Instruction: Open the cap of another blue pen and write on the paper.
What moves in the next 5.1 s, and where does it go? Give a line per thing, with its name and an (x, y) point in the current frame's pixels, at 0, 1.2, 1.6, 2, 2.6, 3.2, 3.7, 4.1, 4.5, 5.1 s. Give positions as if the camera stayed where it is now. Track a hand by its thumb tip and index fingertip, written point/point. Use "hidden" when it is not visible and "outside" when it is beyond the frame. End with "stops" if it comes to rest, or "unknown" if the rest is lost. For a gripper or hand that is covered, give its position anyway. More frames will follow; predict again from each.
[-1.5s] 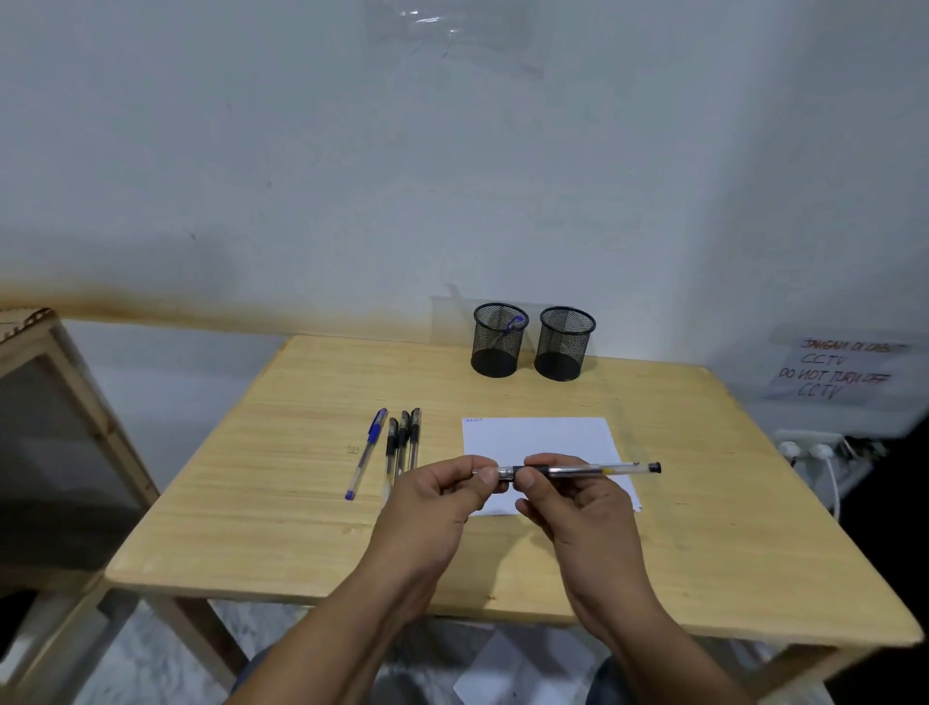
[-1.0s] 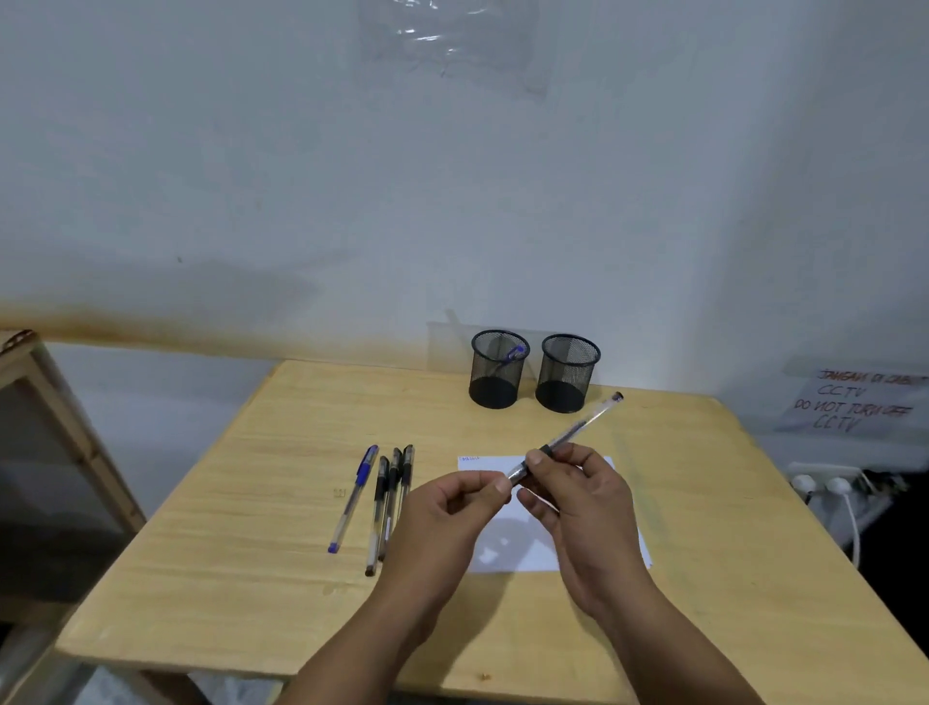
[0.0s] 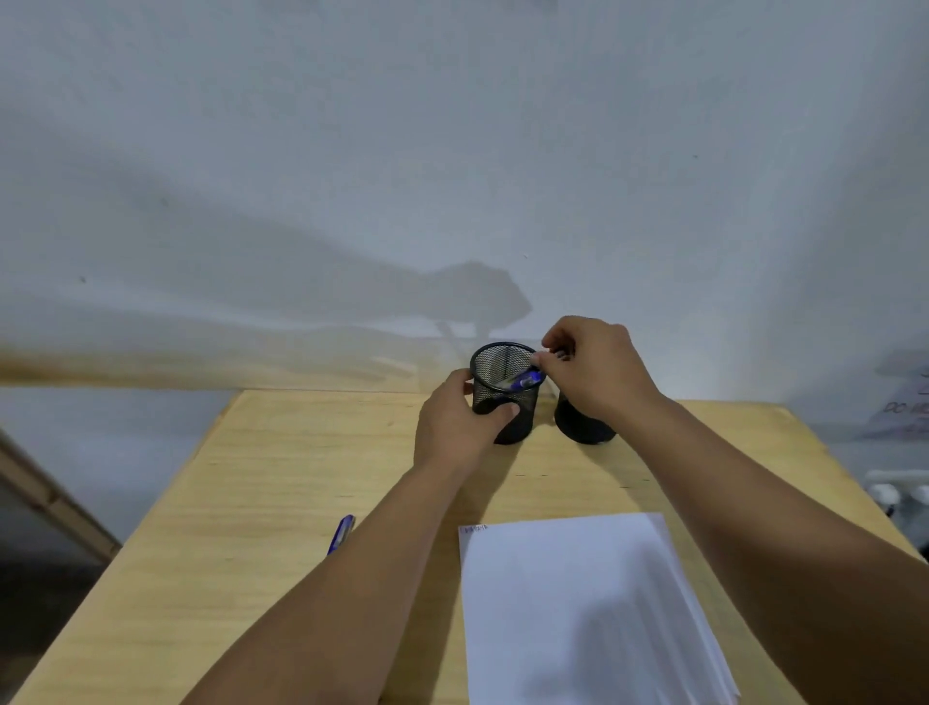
blue gel pen: (338, 539) (357, 567) (378, 561) (474, 574) (522, 576) (540, 577) (576, 614) (569, 593) (627, 527) (578, 483)
blue pen cap: (345, 526) (338, 529) (301, 548) (392, 593) (473, 612) (485, 602) (420, 548) stops
left hand: (514, 403)/(482, 373) (321, 553)/(349, 536) (302, 563)/(306, 551) (406, 610)/(406, 594) (479, 619)/(490, 601) (482, 598)/(496, 588) (423, 546)/(421, 549) (496, 628)/(484, 577) (522, 699)/(502, 639) outside/(500, 631)
right hand: (535, 353)/(543, 348) (295, 632)/(329, 648) (337, 647)/(341, 649) (420, 622)/(424, 637) (498, 641)/(498, 651) (527, 627)/(538, 645) (560, 626)/(551, 581) (597, 607)/(574, 575) (594, 576)/(583, 566) (524, 512)/(532, 506)

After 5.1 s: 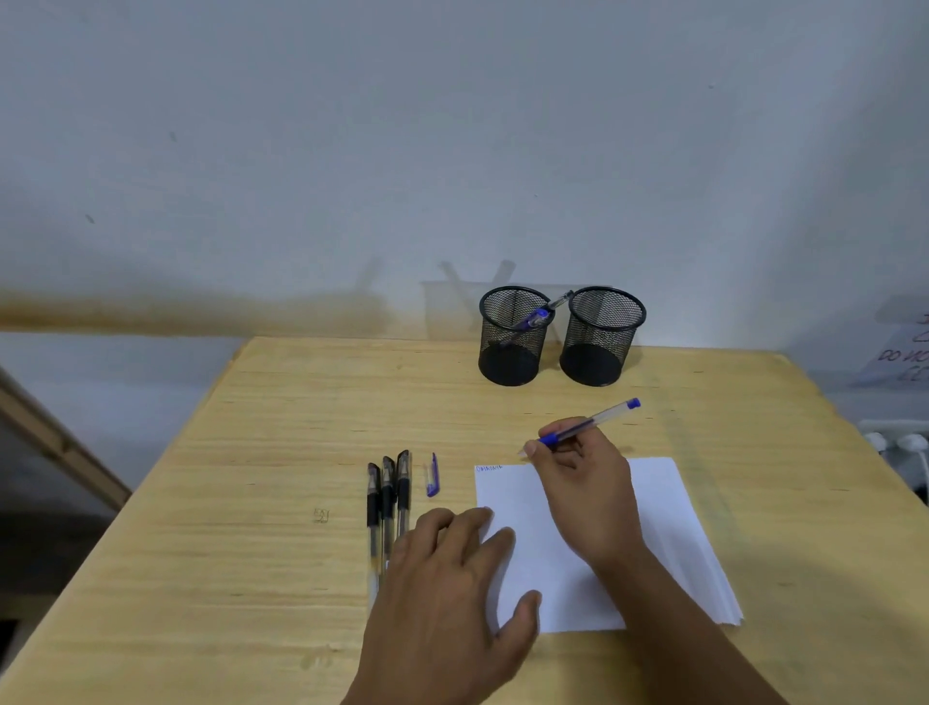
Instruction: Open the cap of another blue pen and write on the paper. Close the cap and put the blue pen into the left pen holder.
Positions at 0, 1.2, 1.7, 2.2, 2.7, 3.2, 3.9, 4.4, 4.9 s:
blue gel pen: (581, 427) (571, 435) (568, 437) (570, 438) (571, 436) (571, 434) (599, 431) (625, 443) (672, 515)
blue pen cap: (433, 475) (433, 475) (433, 475) (433, 475) (433, 475) (433, 475) (433, 475) (433, 475) (465, 477)
left hand: (533, 608)/(510, 546) (533, 607)/(505, 531) (531, 604)/(503, 537) (531, 605)/(504, 537) (531, 602)/(501, 535) (531, 604)/(504, 536) (532, 604)/(502, 536) (528, 602)/(494, 543) (467, 474)/(448, 471)
right hand: (532, 442)/(541, 436) (520, 449)/(527, 453) (517, 452)/(527, 456) (518, 452)/(529, 456) (520, 450)/(531, 455) (523, 450)/(533, 452) (544, 438)/(552, 440) (567, 449)/(570, 446) (604, 528)/(610, 521)

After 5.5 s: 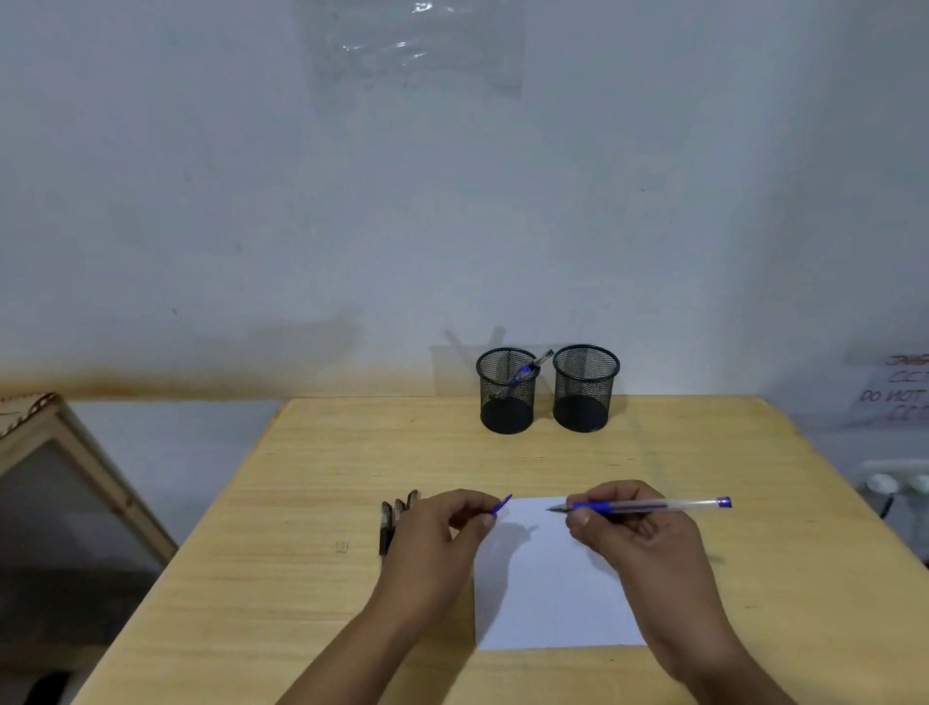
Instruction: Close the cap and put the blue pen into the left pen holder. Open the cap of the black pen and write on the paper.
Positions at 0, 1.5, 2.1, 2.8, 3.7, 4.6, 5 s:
blue gel pen: (640, 506) (569, 407) (522, 373) stops
blue pen cap: (495, 507) (574, 460) (543, 355) stops
black gel pen: (402, 517) (402, 517) (402, 517) (402, 517) (389, 584) (520, 532) (534, 537)
black pen cap: (412, 500) (412, 500) hidden hidden (393, 521) (486, 516) (493, 522)
left hand: (488, 513)/(507, 507) (506, 454)/(505, 437) (517, 393)/(490, 371) (412, 482)/(435, 479) (400, 500)/(418, 507) (489, 513)/(498, 509) (497, 516)/(509, 519)
right hand: (575, 518)/(579, 503) (567, 427)/(573, 422) (534, 350)/(528, 355) (430, 525)/(436, 517) (401, 576)/(406, 553) (504, 525)/(506, 526) (504, 523)/(515, 534)

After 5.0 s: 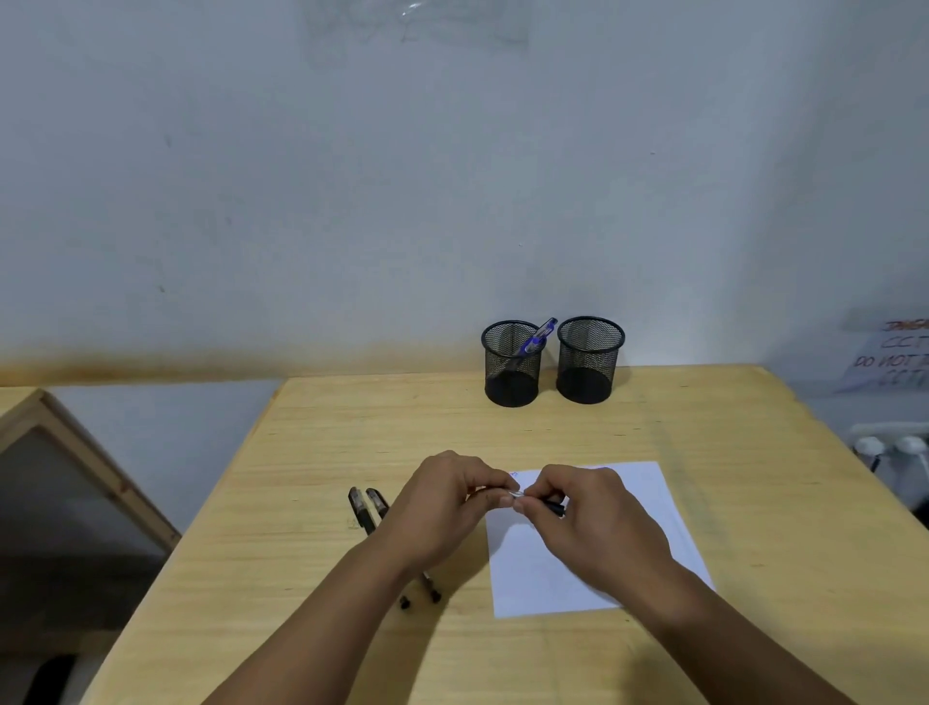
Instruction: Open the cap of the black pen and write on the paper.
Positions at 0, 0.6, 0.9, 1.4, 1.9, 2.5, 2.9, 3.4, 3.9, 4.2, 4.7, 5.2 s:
black gel pen: (552, 507) (587, 542) (603, 563) (609, 535) (608, 467) (602, 468) (597, 472) (597, 472) stops
black pen cap: (507, 494) (447, 475) stops
left hand: (509, 488)/(521, 491) (458, 474)/(447, 470) (489, 510)/(486, 488) (530, 568)/(516, 542) (531, 573)/(513, 535) (533, 567)/(511, 519) stops
right hand: (518, 495)/(529, 505) (579, 513)/(564, 493) (599, 526)/(582, 508) (609, 520)/(601, 490) (574, 479)/(569, 470) (561, 479)/(571, 488) (557, 487)/(568, 493) (560, 488)/(570, 494) stops

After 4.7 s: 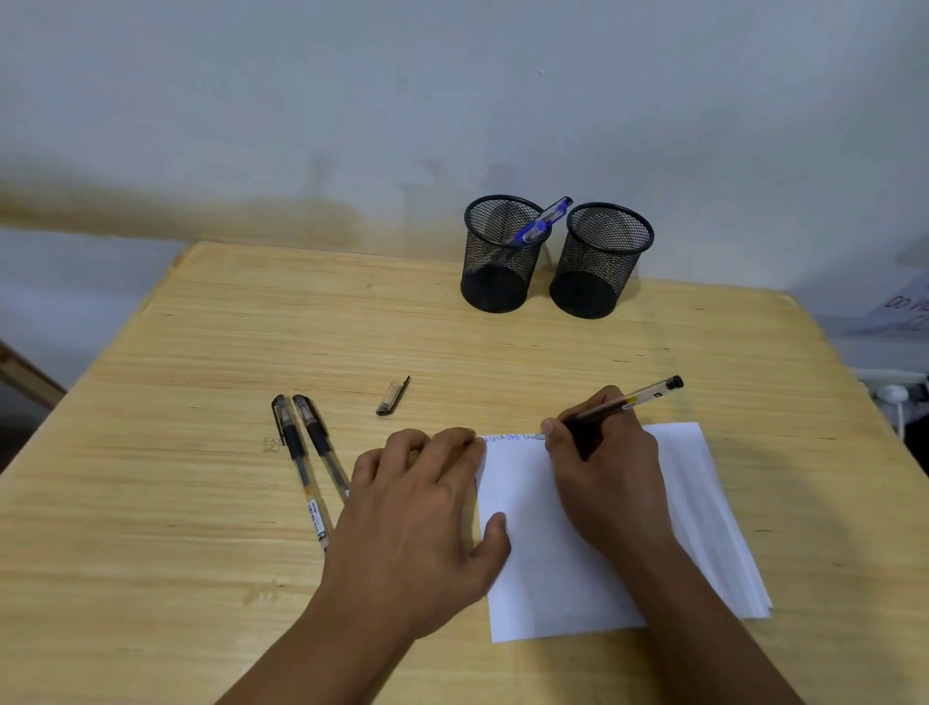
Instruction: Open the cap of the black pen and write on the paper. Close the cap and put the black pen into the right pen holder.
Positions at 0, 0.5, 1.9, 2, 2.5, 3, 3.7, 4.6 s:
black gel pen: (610, 407) (612, 407) (729, 481) (741, 489) (795, 469) (703, 501) (733, 348) (644, 241)
black pen cap: (392, 395) (392, 395) hidden hidden (536, 462) (562, 506) (673, 421) hidden
left hand: (502, 522)/(478, 458) (501, 521)/(480, 456) (398, 388)/(387, 394) (392, 386)/(393, 385) (513, 448)/(522, 439) (554, 495)/(559, 482) (634, 426)/(637, 400) (611, 278)/(567, 270)
right hand: (550, 419)/(565, 425) (552, 420)/(567, 427) (625, 470)/(627, 478) (634, 476)/(636, 484) (656, 449)/(661, 444) (596, 496)/(609, 482) (669, 376)/(683, 372) (636, 231)/(641, 225)

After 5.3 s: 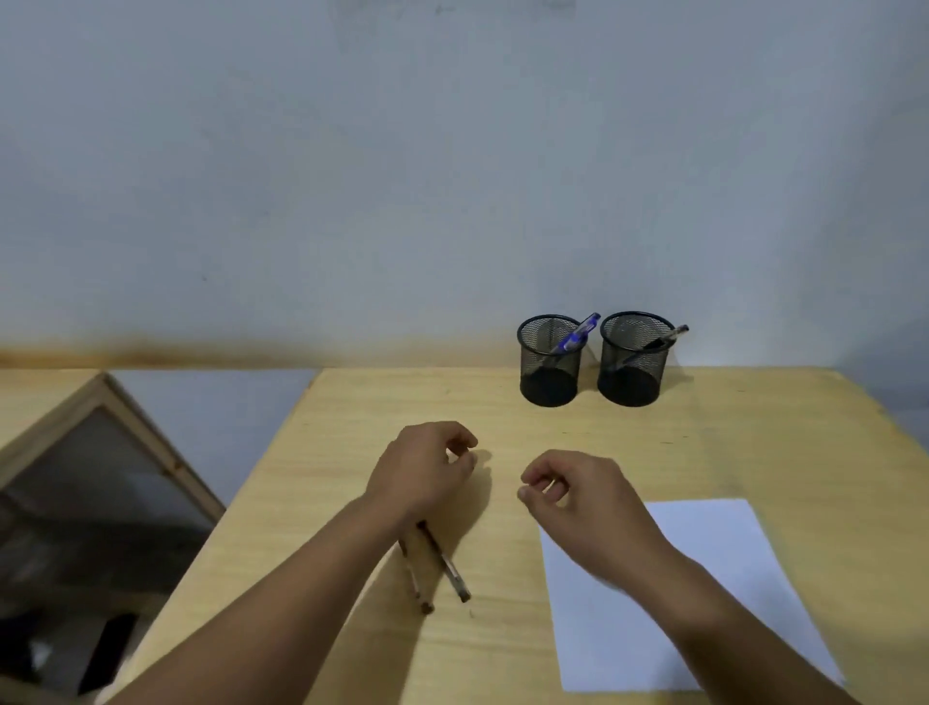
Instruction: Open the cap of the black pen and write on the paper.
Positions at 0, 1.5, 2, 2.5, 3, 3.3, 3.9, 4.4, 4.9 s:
black gel pen: (436, 547) (571, 548) (591, 557) (653, 566) (667, 568) (674, 574) (692, 491) (670, 484) (665, 484)
black pen cap: hidden (527, 530) (542, 539) (483, 473) (481, 505) stops
left hand: (475, 451)/(479, 442) (528, 524)/(537, 518) (548, 530)/(560, 527) (480, 477)/(486, 468) (484, 501)/(484, 490) (561, 556)/(553, 519) (591, 602)/(563, 527) (596, 602)/(567, 531) (592, 599)/(558, 524)
right hand: (519, 487)/(520, 480) (542, 540)/(537, 539) (562, 546)/(563, 547) (616, 543)/(623, 566) (654, 549)/(642, 523) (662, 520)/(641, 498) (637, 498)/(628, 490) (614, 496)/(627, 500) (610, 494)/(624, 500)

